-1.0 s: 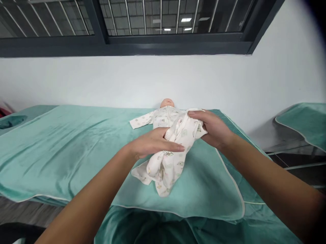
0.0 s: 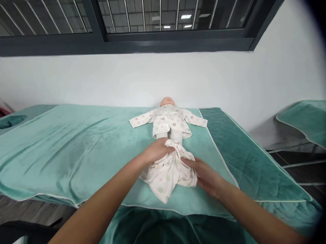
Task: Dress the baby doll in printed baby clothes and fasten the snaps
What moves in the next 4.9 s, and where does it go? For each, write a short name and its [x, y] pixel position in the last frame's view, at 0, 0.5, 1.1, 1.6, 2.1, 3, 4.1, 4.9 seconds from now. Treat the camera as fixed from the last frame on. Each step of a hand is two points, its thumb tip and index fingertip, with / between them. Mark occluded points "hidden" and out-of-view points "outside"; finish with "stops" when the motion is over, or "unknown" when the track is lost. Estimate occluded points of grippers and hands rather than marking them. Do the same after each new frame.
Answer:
printed baby pants: [171, 169] [172, 174] [176, 166] [177, 153] [176, 149] [176, 139] [172, 140] [171, 140]
left hand: [175, 148]/[175, 148] [180, 157]/[178, 155] [179, 149]/[179, 147] [181, 136]/[180, 136] [176, 138]/[183, 129] [173, 124]/[176, 120] [167, 114]/[170, 119] [173, 116]/[172, 123]

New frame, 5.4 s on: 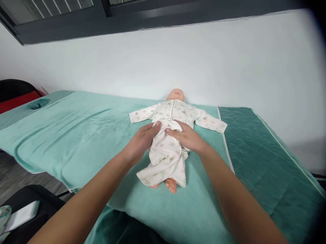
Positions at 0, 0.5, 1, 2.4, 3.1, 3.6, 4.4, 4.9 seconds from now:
printed baby pants: [166, 152] [164, 174] [166, 183] [161, 170] [160, 165] [159, 166] [159, 166] [160, 163]
left hand: [163, 124]/[168, 132] [146, 162]/[157, 160] [146, 187]/[152, 179] [145, 145]/[146, 151] [141, 159]/[142, 159] [145, 147]/[145, 149] [145, 165]/[147, 159] [148, 156]/[147, 155]
right hand: [166, 130]/[165, 128] [159, 155]/[165, 149] [163, 161]/[165, 157] [157, 156]/[163, 156] [165, 143]/[168, 146] [164, 149]/[166, 148] [164, 149]/[165, 148] [166, 144]/[169, 144]

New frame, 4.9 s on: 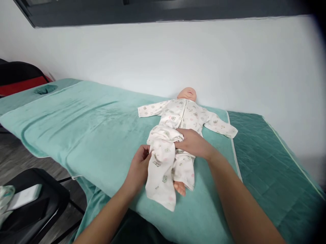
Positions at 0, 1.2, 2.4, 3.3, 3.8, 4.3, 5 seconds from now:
printed baby shirt: [183, 115] [183, 115] [180, 108] [172, 106] [177, 114] [177, 109] [177, 109]
left hand: [157, 153]/[154, 151] [154, 158]/[150, 166] [168, 118]/[166, 120] [169, 124]/[171, 127] [129, 115]/[128, 116] [145, 122]/[147, 119] [159, 140]/[162, 141]
right hand: [175, 142]/[178, 142] [173, 145]/[169, 139] [186, 126]/[188, 124] [192, 124]/[191, 126] [239, 146]/[240, 143] [214, 144]/[213, 142] [181, 146]/[186, 147]

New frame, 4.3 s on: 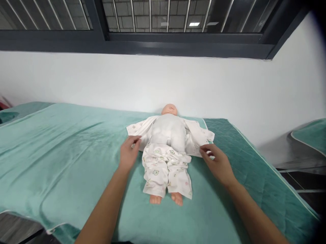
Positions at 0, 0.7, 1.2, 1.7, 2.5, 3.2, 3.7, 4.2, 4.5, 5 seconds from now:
printed baby pants: [167, 169] [167, 174] [169, 171] [168, 163] [168, 165] [169, 164] [171, 165] [169, 166] [171, 162] [172, 163]
left hand: [139, 141]/[141, 138] [156, 157]/[159, 157] [158, 160]/[159, 157] [156, 129]/[154, 131] [156, 133]/[154, 138] [156, 142]/[155, 136] [153, 147]/[156, 138] [155, 147]/[160, 141] [156, 143]/[160, 136] [159, 141]/[163, 135]
right hand: [203, 151]/[201, 149] [177, 158]/[182, 158] [177, 142]/[178, 144] [183, 139]/[184, 140] [185, 137]/[187, 142] [185, 149]/[179, 141] [187, 144]/[184, 140] [188, 149]/[187, 147] [189, 145]/[192, 144] [186, 144]/[183, 143]

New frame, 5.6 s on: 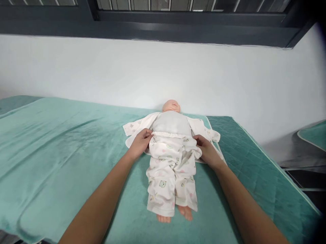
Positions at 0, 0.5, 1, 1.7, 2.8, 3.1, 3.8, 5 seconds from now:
left hand: [155, 134]/[153, 136] [160, 138]/[162, 135] [160, 122]/[157, 124] [152, 133]/[154, 131] [156, 130]/[156, 132] [155, 134]/[156, 132] [154, 135]/[156, 129] [152, 135]/[155, 134]
right hand: [191, 143]/[193, 143] [188, 144]/[190, 143] [183, 130]/[187, 133] [187, 131]/[188, 135] [187, 137]/[189, 138] [187, 135]/[190, 135] [188, 140]/[187, 139] [186, 139]/[185, 139]

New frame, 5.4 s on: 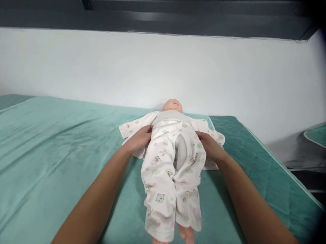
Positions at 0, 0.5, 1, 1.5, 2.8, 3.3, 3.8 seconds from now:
left hand: [157, 135]/[160, 132] [160, 134]/[161, 126] [160, 137]/[161, 129] [157, 142]/[162, 127] [160, 137]/[163, 126] [162, 132]/[164, 126] [163, 136]/[163, 125]
right hand: [190, 142]/[184, 138] [189, 136]/[187, 133] [188, 139]/[187, 133] [188, 139]/[184, 136] [189, 133]/[187, 130] [189, 134]/[186, 131] unknown

